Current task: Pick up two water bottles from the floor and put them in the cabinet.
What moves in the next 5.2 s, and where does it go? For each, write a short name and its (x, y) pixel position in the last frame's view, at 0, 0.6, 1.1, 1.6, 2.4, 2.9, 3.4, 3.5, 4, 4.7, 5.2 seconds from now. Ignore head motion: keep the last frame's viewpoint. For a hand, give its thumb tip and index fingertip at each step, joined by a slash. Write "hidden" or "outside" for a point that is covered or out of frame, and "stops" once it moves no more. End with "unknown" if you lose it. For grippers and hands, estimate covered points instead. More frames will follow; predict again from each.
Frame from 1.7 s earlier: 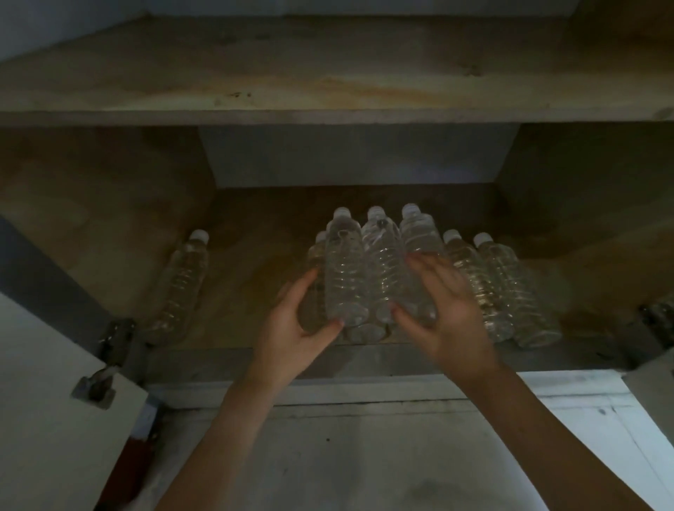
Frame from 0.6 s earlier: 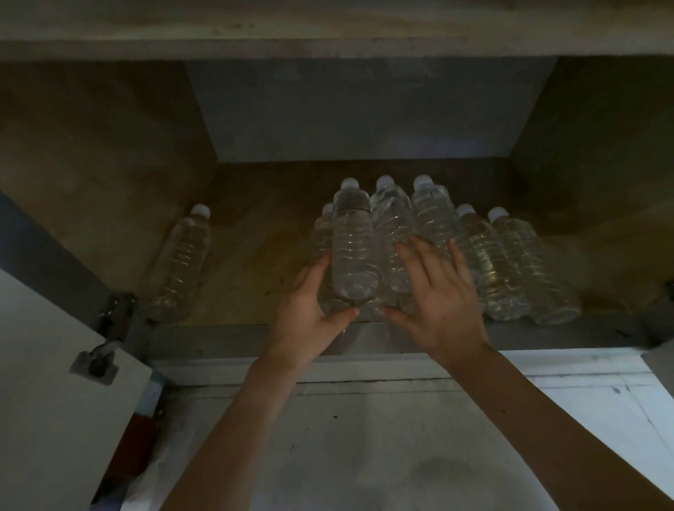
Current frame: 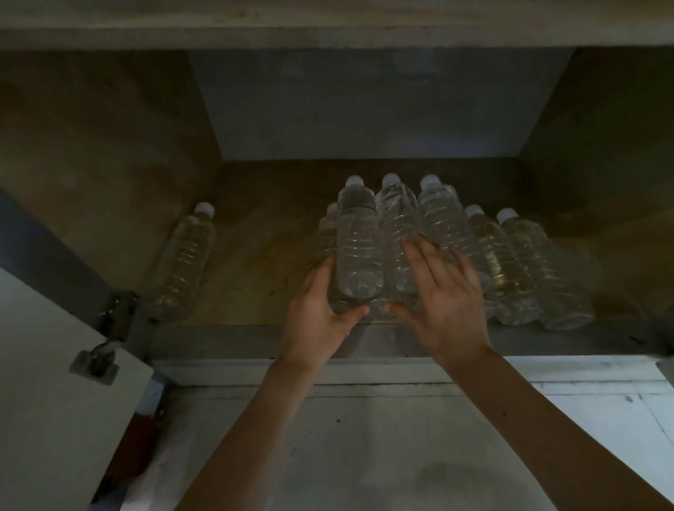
clear plastic water bottle: (183, 263) (183, 263) (183, 263) (183, 263) (183, 263) (183, 263) (183, 263) (183, 263) (183, 263) (183, 263) (186, 246)
left hand: (369, 307)/(338, 251) (410, 287)/(399, 239) (406, 279)/(397, 244) (452, 293)/(448, 246) (461, 280)/(455, 236) (463, 280)/(457, 235) (470, 277)/(464, 235) (469, 278)/(464, 236) (471, 277)/(466, 235) (337, 239)/(332, 218) (203, 267)/(174, 244)
right hand: (388, 304)/(410, 243) (466, 291)/(478, 250) (467, 285)/(477, 247) (489, 314)/(494, 282) (505, 318)/(516, 281) (514, 306)/(513, 274) (543, 312)/(565, 279) (543, 311)/(564, 276) (540, 306)/(557, 269) (407, 245)/(406, 226) (338, 258)/(342, 227)

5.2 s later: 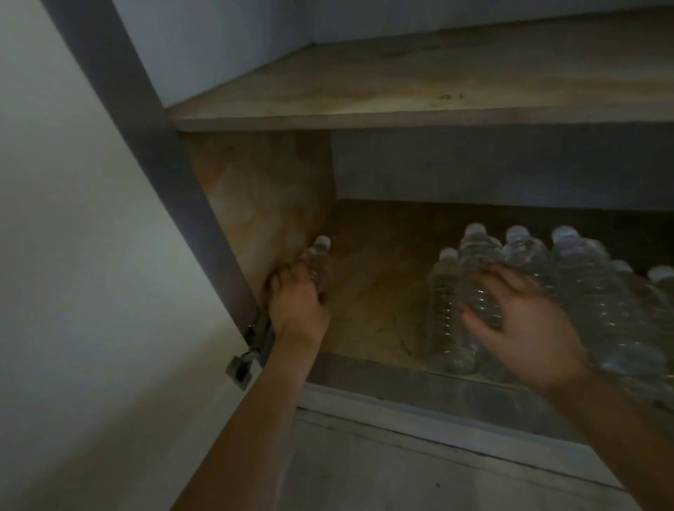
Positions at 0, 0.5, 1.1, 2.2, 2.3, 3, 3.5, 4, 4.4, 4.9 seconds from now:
clear plastic water bottle: (307, 274) (321, 277) (430, 286) outside outside outside outside outside outside outside
left hand: (322, 296)/(300, 272) (338, 296)/(322, 257) (451, 288)/(420, 261) outside outside outside outside (635, 334)/(596, 294) (568, 347)/(555, 292) (582, 333)/(547, 284)
right hand: (463, 308)/(468, 276) (459, 303)/(466, 275) (562, 328)/(562, 299) outside outside outside outside outside (618, 347)/(623, 303) outside

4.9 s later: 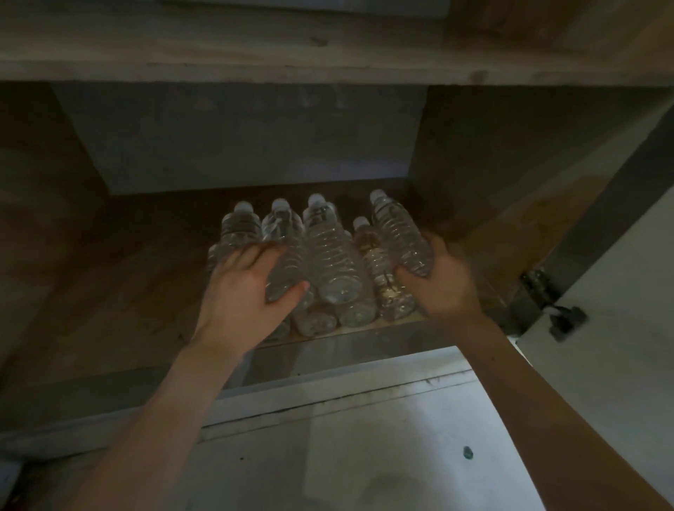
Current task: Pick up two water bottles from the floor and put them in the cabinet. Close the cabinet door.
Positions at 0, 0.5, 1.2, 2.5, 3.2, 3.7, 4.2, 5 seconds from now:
clear plastic water bottle: (401, 235) (391, 236) (369, 246) (360, 237) hidden hidden hidden hidden
pale green cabinet door: (613, 363) (613, 363) (613, 363) (613, 363) (613, 363) (613, 363) (613, 363) outside
left hand: (303, 281)/(283, 246) (305, 280)/(284, 253) (304, 286)/(289, 244) (233, 395)/(227, 366) unknown
right hand: (393, 265)/(418, 235) (381, 265)/(403, 238) (365, 277)/(379, 234) (328, 374)/(335, 342) unknown

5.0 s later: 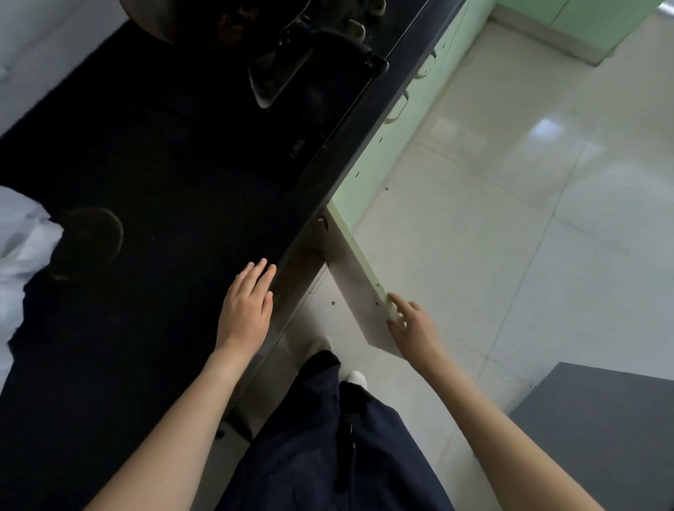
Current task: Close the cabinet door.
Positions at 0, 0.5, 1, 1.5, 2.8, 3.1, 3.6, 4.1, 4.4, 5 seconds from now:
pale green cabinet door: (360, 284) (330, 301) (297, 304) (291, 274) (269, 337) stops
pale green cabinet door: (216, 469) (216, 469) (216, 469) (216, 469) (216, 469) (216, 469) (216, 469) (216, 469) outside outside
left hand: (267, 293)/(270, 267) (239, 319)/(248, 292) (226, 325)/(235, 297) (225, 325)/(234, 298) (30, 396)/(29, 354) (40, 492)/(32, 471) outside outside outside (246, 476)/(213, 507)
right hand: (390, 322)/(388, 296) (337, 365)/(339, 323) (272, 361)/(290, 317) (241, 350)/(263, 307) (120, 341)/(123, 299) (114, 403)/(107, 372) outside (149, 474)/(109, 478) (157, 456)/(112, 470) (190, 402)/(157, 423)

